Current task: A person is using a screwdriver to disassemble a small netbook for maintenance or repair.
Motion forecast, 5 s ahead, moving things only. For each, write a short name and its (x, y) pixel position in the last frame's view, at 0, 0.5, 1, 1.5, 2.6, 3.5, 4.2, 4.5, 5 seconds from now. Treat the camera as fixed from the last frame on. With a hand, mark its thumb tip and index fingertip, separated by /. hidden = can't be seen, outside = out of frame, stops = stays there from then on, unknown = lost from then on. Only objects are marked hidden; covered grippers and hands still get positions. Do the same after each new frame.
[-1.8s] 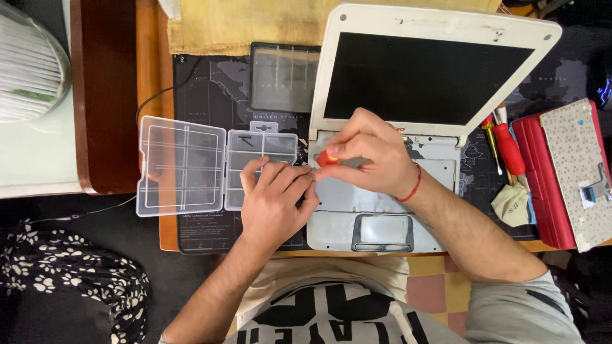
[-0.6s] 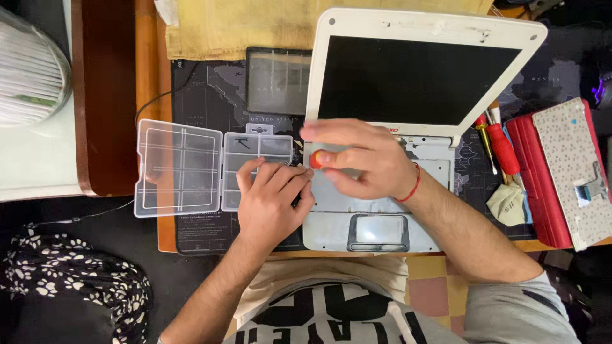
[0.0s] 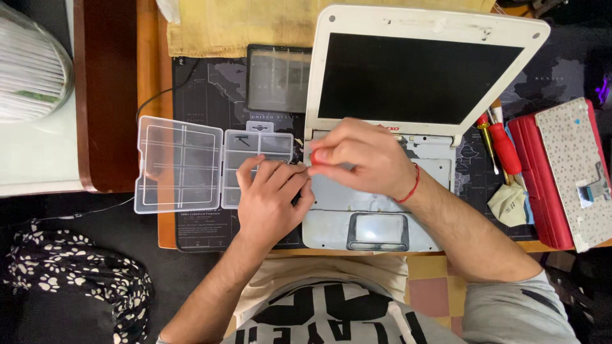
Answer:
red and yellow screwdriver: (318, 157) (328, 153) (310, 150) (300, 151) (296, 157) (358, 183) (367, 185) (363, 188) (365, 190)
left hand: (307, 176)/(307, 178) (305, 178)/(309, 177) (256, 206)/(257, 189) (263, 199)/(260, 174) (262, 200)/(262, 178) (303, 215)/(306, 210) (313, 205)/(314, 204) (307, 202)/(313, 204) (309, 198)/(313, 191)
right hand: (309, 161)/(317, 161) (315, 163)/(325, 138) (297, 161)/(312, 131) (293, 161)/(291, 143) (285, 164)/(281, 153) (352, 188)/(354, 171) (360, 188)/(364, 170) (356, 193)/(362, 177) (361, 196)/(365, 182)

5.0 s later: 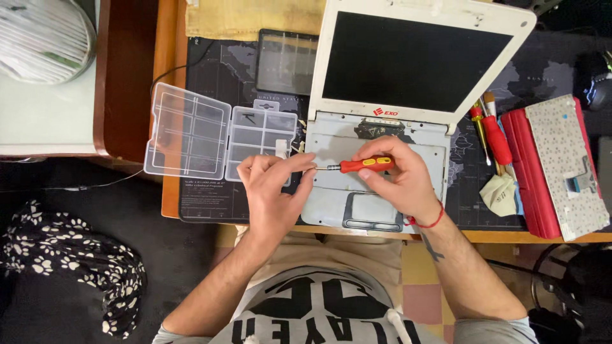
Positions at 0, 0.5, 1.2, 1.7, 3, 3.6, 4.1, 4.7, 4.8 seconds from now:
red and yellow screwdriver: (362, 164) (354, 168) (373, 161) (374, 167) (362, 174) (351, 170) (336, 166) (316, 168) (315, 164)
small silver screw: (315, 168) (319, 166) (323, 167) (324, 180) (317, 179) (314, 179) (311, 175) hidden hidden
left hand: (310, 168)/(314, 159) (309, 165)/(321, 162) (318, 169)/(323, 159) (321, 178)/(321, 165) (325, 181)/(323, 163) (294, 183)/(303, 172) stops
right hand: (359, 171)/(363, 157) (354, 176)/(355, 174) (368, 163)/(360, 153) (365, 177)/(383, 153) (355, 185)/(373, 161) (342, 181)/(354, 156) (329, 176)/(332, 150) (319, 173)/(303, 157) (323, 167)/(299, 153)

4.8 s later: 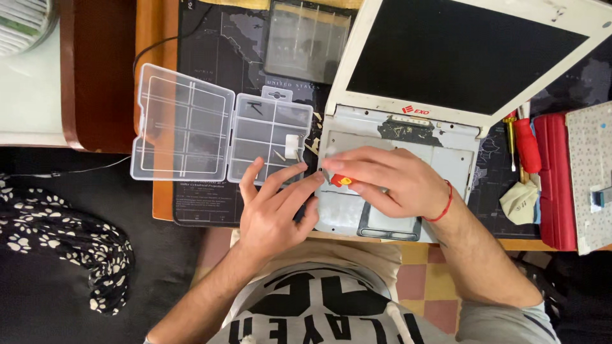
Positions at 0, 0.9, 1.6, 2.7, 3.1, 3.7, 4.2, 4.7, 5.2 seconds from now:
right hand: (349, 182)/(325, 167) (350, 181)/(337, 171) (346, 190)/(332, 193) (345, 181)/(328, 175) (342, 186)/(335, 173) (337, 201)/(340, 179) (340, 185)/(341, 179) (340, 184)/(350, 166) (341, 195)/(331, 192)

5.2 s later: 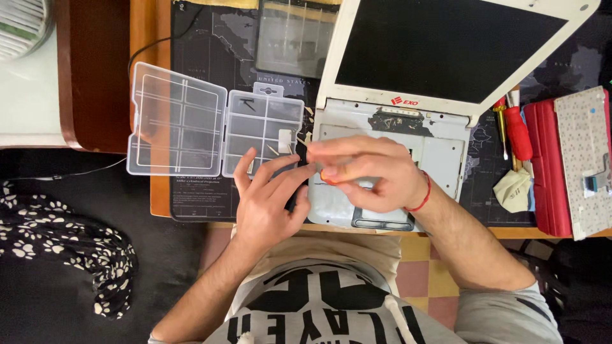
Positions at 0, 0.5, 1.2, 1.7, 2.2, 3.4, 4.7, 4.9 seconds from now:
red and yellow screwdriver: (329, 174) (333, 168) (329, 171) (330, 173) (340, 166) (337, 171) (330, 176) (328, 176)
right hand: (330, 183)/(320, 181) (333, 173)/(326, 157) (323, 182)/(323, 164) (331, 186)/(326, 171) (330, 176)/(340, 157) (333, 185)/(345, 169) (332, 179)/(330, 178) (333, 196)/(333, 181)

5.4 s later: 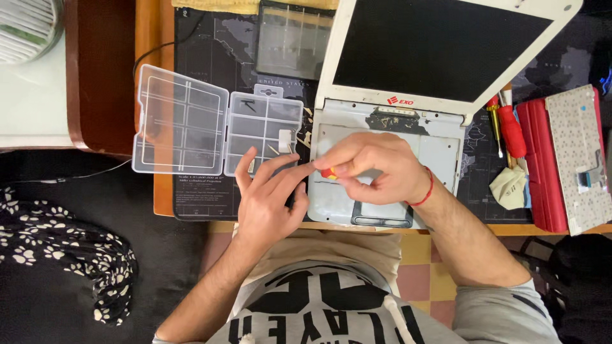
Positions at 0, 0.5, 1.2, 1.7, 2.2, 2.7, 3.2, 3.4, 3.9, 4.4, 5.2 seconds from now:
red and yellow screwdriver: (329, 173) (331, 180) (328, 173) (334, 170) (327, 177) (332, 177) (334, 170) (334, 170) (336, 169) (341, 141) (308, 116)
left hand: (299, 181)/(315, 168) (300, 180)/(314, 169) (298, 181)/(314, 169) (298, 180)/(315, 167) (295, 179)/(312, 166) (297, 180)/(314, 168) (294, 178)/(306, 158) (295, 179)/(307, 158) (296, 179)/(309, 160) (267, 178)/(282, 163) (276, 166)/(278, 146)
right hand: (328, 176)/(331, 177) (326, 192)/(334, 186) (329, 180)/(334, 179) (331, 194)/(336, 175) (335, 177)/(321, 182) (329, 190)/(335, 182) (327, 186)/(340, 174) (330, 181)/(343, 170) (329, 182)/(342, 165) (330, 152)/(339, 128) (305, 129)/(299, 104)

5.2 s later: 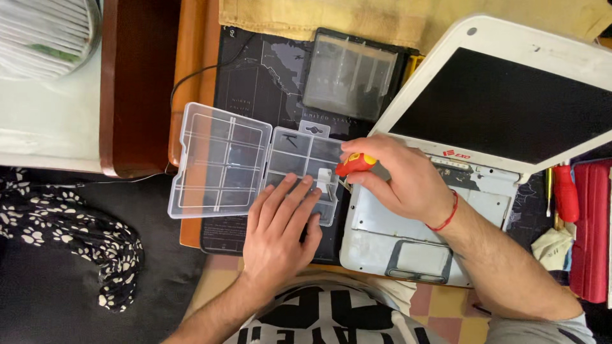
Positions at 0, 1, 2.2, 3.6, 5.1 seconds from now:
red and yellow screwdriver: (355, 163) (357, 172) (378, 163) (550, 201) (463, 206)
small silver screw: hidden hidden (334, 188) (485, 212) (397, 191)
left hand: (314, 213)/(319, 191) (314, 214)/(318, 195) (313, 215)/(318, 197) (480, 214)/(486, 212) (390, 189)/(394, 188)
right hand: (350, 177)/(346, 148) (351, 179)/(349, 155) (378, 167)/(378, 138) (573, 209)/(566, 182) (458, 227)/(470, 199)

